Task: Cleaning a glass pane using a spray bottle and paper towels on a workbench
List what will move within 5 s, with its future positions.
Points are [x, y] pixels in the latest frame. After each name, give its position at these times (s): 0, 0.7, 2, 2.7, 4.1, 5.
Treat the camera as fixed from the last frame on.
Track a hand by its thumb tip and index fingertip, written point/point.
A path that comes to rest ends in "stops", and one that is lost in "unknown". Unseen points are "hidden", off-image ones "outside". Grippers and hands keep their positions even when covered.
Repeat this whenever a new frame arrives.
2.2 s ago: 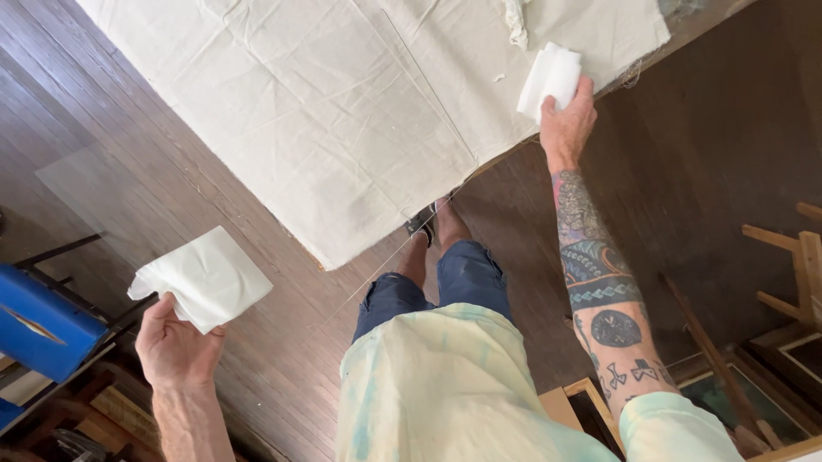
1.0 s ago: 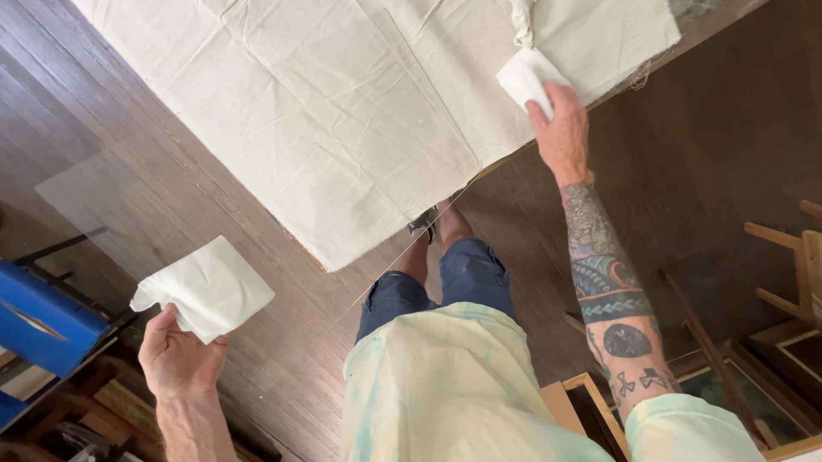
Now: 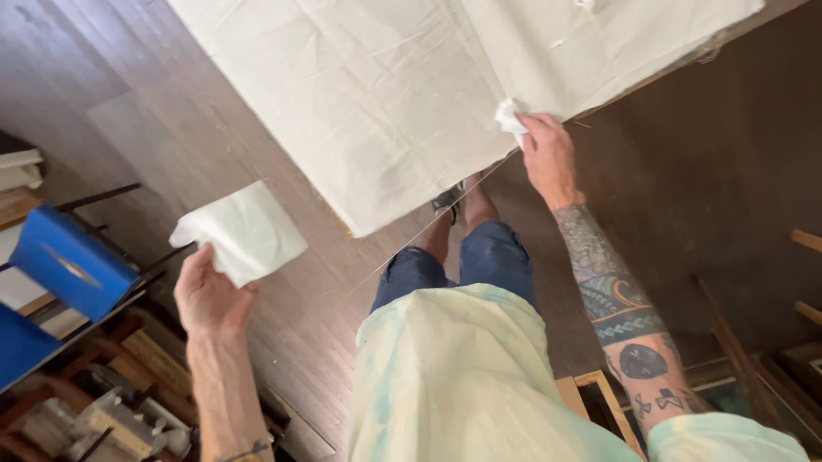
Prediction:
clear glass pane: [331, 139] [330, 150] [321, 156] [330, 139] [324, 157] [321, 149]
folded white paper towel: [244, 234] [243, 224] [242, 229] [229, 243] [243, 266] [242, 251]
wadded white paper towel: [511, 121] [428, 149] [348, 203] [426, 150] [449, 13] [178, 116]
left hand: [205, 243]/[219, 226] [207, 238]/[223, 226] [202, 236]/[223, 218] [151, 244]/[192, 226] [132, 280]/[212, 268] [137, 274]/[218, 232]
right hand: [527, 133]/[516, 113] [441, 188]/[431, 158] [380, 216]/[363, 211] [427, 174]/[415, 162] [460, 34]/[455, 12] [227, 134]/[201, 116]

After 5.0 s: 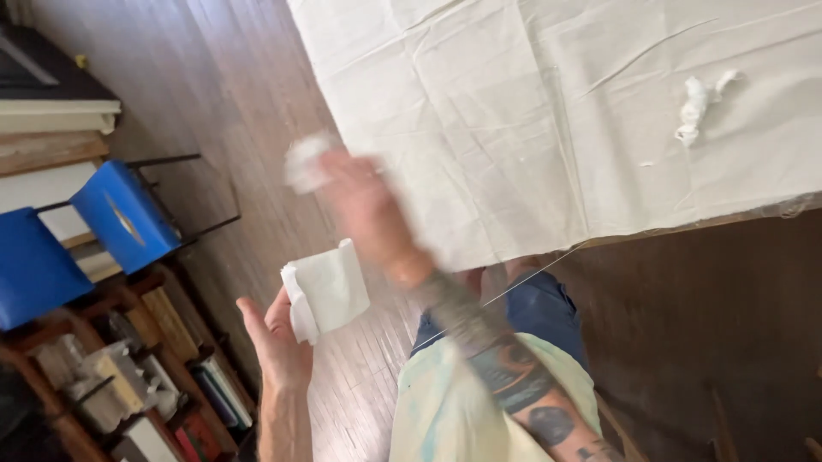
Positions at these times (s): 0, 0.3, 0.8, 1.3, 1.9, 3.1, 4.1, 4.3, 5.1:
clear glass pane: [417, 216] [421, 214] [418, 223] [412, 228] [411, 233] [406, 214] [440, 235] [449, 243] [463, 255]
folded white paper towel: [326, 290] [332, 287] [331, 289] [316, 293] [322, 284] [305, 288] [338, 297] [341, 309] [362, 314]
wadded white paper towel: [308, 163] [316, 143] [287, 166] [291, 236] [463, 189] [486, 221] [670, 215] [667, 202] [645, 190]
left hand: [242, 296]/[307, 264] [251, 297]/[315, 261] [334, 292]/[324, 267] [289, 280]/[313, 267] [283, 276]/[304, 262] [267, 290]/[284, 273] [328, 295]/[320, 283] [335, 299]/[327, 289] [352, 323]/[319, 297]
right hand: [342, 185]/[327, 168] [354, 168]/[344, 142] [329, 178]/[313, 153] [327, 247]/[305, 233] [461, 207]/[450, 197] [484, 263]/[466, 247] [661, 213]/[680, 189] [661, 207]/[676, 181] [640, 188]/[651, 166]

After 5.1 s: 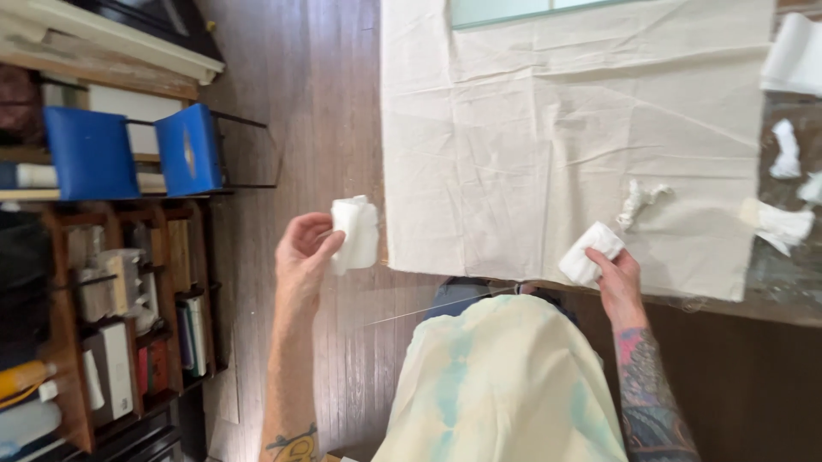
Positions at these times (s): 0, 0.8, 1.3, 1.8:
clear glass pane: [430, 221] [452, 241] [444, 239] [378, 220]
folded white paper towel: [355, 234] [357, 280] [347, 300] [220, 285]
wadded white paper towel: [591, 253] [578, 210] [576, 205] [538, 168]
left hand: [347, 233]/[332, 214] [348, 273]/[347, 257] [337, 301]/[334, 282] [206, 282]/[202, 271]
right hand: [586, 249]/[601, 238] [583, 211]/[581, 203] [576, 207]/[567, 206] [546, 170]/[542, 164]

